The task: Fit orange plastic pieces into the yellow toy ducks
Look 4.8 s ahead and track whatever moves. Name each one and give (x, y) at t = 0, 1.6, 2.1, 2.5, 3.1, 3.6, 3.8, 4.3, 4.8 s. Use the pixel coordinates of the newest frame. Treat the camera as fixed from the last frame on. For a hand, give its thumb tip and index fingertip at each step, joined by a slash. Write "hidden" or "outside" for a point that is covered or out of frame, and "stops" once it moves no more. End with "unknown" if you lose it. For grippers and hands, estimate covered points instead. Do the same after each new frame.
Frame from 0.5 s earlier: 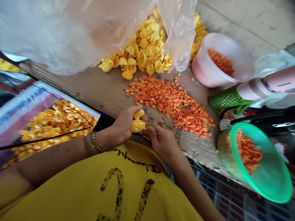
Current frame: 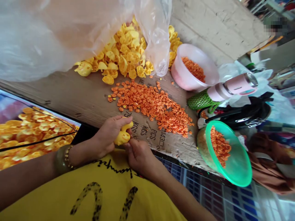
yellow toy duck shell: (123, 135) (122, 135) (120, 133) (121, 132) (122, 118) (116, 111) (94, 117) hidden hidden
yellow toy duck shell: (109, 77) (109, 77) (109, 77) (109, 77) (109, 77) (109, 77) (109, 77) (113, 82) (95, 124)
yellow toy duck shell: hidden hidden hidden hidden hidden hidden hidden (106, 81) (108, 89)
left hand: (134, 118)/(130, 123) (128, 122)/(127, 126) (125, 119)/(125, 126) (125, 119)/(127, 124) (121, 109)/(121, 121) (112, 103)/(115, 116) (91, 107)/(101, 115) (94, 117)/(91, 96) (110, 114)/(106, 114)
right hand: (125, 145)/(126, 153) (131, 136)/(123, 137) (127, 136)/(121, 135) (125, 140)/(126, 146) (120, 128)/(117, 137) (111, 119)/(110, 129) (100, 114)/(111, 122) (109, 93)/(111, 89) (119, 107)/(117, 107)

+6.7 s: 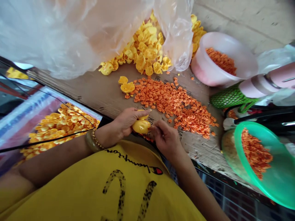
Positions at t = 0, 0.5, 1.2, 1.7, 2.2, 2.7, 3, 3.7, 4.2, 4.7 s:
yellow toy duck shell: (142, 125) (143, 127) (148, 129) (147, 124) (145, 125) (145, 130) (144, 131) (146, 130) (151, 126) hidden
left hand: (153, 113)/(145, 115) (152, 117)/(149, 119) (155, 119)/(154, 122) (155, 114)/(152, 116) (149, 114)/(153, 117) (151, 116)/(151, 121) (150, 117)/(147, 123) (152, 118)/(154, 122) (154, 126)/(159, 124) (95, 136)/(95, 134)
right hand: (151, 128)/(152, 135) (149, 135)/(151, 143) (148, 140)/(150, 150) (147, 136)/(149, 148) (172, 121)/(171, 122) (155, 131)/(153, 132) (154, 134)/(149, 136) (159, 134)/(155, 142) (145, 139)/(144, 146) (122, 93)/(123, 82)

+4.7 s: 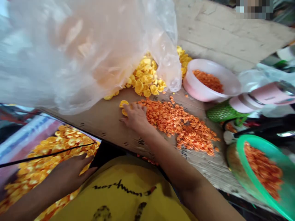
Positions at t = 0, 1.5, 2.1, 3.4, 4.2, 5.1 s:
yellow toy duck shell: (124, 108) (119, 121) (142, 140) (152, 165) (147, 155) (145, 154)
left hand: (97, 167)/(97, 164) (128, 115)/(120, 115) (151, 143)/(148, 137) (162, 153)/(159, 150) (150, 142)/(156, 145) (146, 140)/(151, 144)
right hand: (123, 117)/(124, 107) (171, 110)/(171, 106) (137, 78)/(142, 71) (180, 140)/(176, 137) (167, 151)/(167, 151) (164, 156)/(163, 155)

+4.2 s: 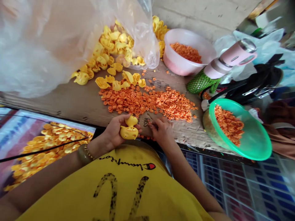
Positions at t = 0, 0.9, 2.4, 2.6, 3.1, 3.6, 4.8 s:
yellow toy duck shell: (130, 129) (127, 128) (125, 131) (124, 131) (127, 129) (132, 127) (125, 122)
small orange plastic piece: hidden (139, 126) hidden hidden (131, 136) hidden hidden
left hand: (131, 117)/(137, 118) (127, 116)/(131, 118) (129, 119)/(129, 122) (128, 118)/(129, 121) (131, 120)/(133, 121) (136, 124)/(131, 133) (124, 112)/(128, 113)
right hand: (151, 124)/(151, 125) (142, 125)/(142, 124) (133, 132)/(131, 138) (130, 133)/(128, 136) (132, 137)/(135, 142) (129, 139)/(127, 143) (138, 121)/(137, 116)

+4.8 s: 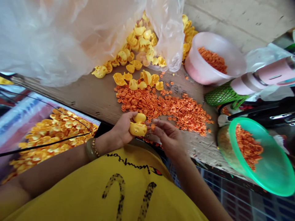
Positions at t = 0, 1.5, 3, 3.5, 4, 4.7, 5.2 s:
yellow toy duck shell: (138, 126) (136, 128) (138, 130) (110, 140) hidden hidden hidden
yellow toy duck shell: (157, 82) (157, 82) (157, 82) (157, 82) (162, 86) (133, 122) (133, 124)
small orange plastic piece: (153, 126) (143, 135) (142, 136) hidden hidden hidden hidden
left hand: (138, 115)/(143, 116) (135, 115)/(136, 118) (144, 116)/(139, 119) (113, 141)/(110, 145) (123, 133)/(129, 129) (142, 115)/(137, 113) (142, 116)/(139, 116)
right hand: (155, 128)/(153, 122) (147, 136)/(143, 139) (141, 138)/(143, 151) (165, 106)/(163, 109) (157, 94)/(161, 89) (156, 119)/(155, 119) (170, 116)/(171, 117)

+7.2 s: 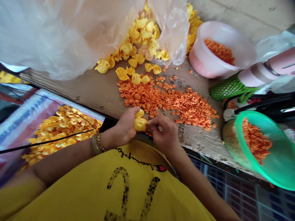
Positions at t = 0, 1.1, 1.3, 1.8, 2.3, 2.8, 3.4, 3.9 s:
yellow toy duck shell: (140, 122) (147, 120) (150, 120) (147, 122) (147, 124) (147, 127) stops
small orange plastic piece: hidden hidden hidden hidden (161, 121) (154, 127) (150, 126) (150, 127)
right hand: (151, 126)/(147, 129) (146, 131)/(148, 142) (163, 123)/(161, 132) (176, 114)/(175, 114) (163, 119)/(162, 117) (156, 126)/(156, 126) (153, 127)/(148, 124) (152, 128)/(148, 129)

